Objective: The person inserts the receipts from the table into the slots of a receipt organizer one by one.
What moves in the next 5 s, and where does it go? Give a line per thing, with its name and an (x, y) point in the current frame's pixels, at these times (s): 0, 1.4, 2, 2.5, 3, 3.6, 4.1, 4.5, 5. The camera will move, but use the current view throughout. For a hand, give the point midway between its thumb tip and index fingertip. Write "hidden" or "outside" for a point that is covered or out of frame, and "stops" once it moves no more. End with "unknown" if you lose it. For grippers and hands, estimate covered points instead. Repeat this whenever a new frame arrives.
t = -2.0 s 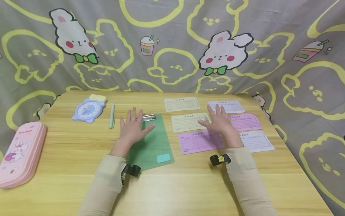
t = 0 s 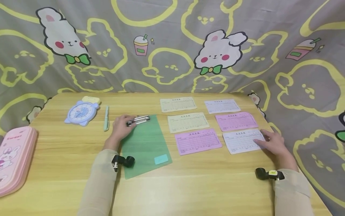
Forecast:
white receipt: (244, 141) (246, 137) (205, 125) (171, 129) (153, 134) (144, 133) (145, 132) stops
right hand: (260, 135) (269, 133) (224, 118) (190, 119) (170, 124) (160, 127) (159, 126) stops

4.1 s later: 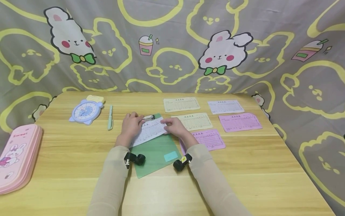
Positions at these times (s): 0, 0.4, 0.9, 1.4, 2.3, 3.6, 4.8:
right hand: (162, 126) (162, 124) (162, 124) (162, 125) (160, 122) (177, 119) (215, 136)

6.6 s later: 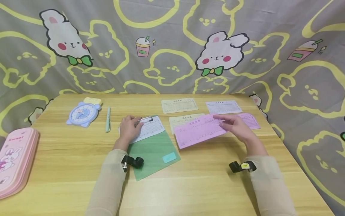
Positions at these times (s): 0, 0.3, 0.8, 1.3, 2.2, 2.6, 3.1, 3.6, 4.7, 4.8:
pink receipt: (200, 130) (184, 127) (162, 134) (150, 136) (146, 133) (145, 132) stops
right hand: (217, 121) (201, 120) (179, 124) (166, 127) (160, 127) (159, 125) (159, 124) (158, 123) (165, 118) (168, 116)

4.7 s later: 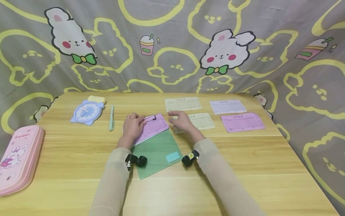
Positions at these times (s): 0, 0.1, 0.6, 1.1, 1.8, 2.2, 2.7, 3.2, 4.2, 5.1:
pale yellow receipt: (199, 121) (199, 121) (199, 121) (199, 121) (192, 123) (192, 121) (194, 120) (195, 112) (160, 134) (150, 132)
right hand: (168, 117) (172, 115) (200, 111) (209, 116) (207, 119) (207, 118) (208, 118) (211, 109) (178, 123) (166, 125)

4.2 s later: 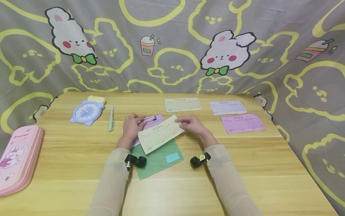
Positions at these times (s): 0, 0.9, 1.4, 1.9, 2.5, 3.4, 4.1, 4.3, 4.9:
pale yellow receipt: (161, 134) (151, 133) (150, 132) (150, 131) (148, 128) stops
right hand: (178, 124) (166, 125) (163, 126) (163, 125) (162, 123) (162, 122) (192, 113) (210, 109) (254, 107)

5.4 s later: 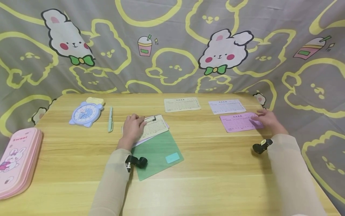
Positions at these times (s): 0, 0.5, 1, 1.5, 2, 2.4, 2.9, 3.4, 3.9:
pink receipt: (241, 122) (240, 121) (238, 120) (229, 120) (216, 116) (196, 112) (173, 129) (160, 135) (155, 135)
right hand: (256, 114) (255, 116) (254, 119) (246, 115) (231, 105) (216, 103) (189, 117) (175, 123) (169, 124)

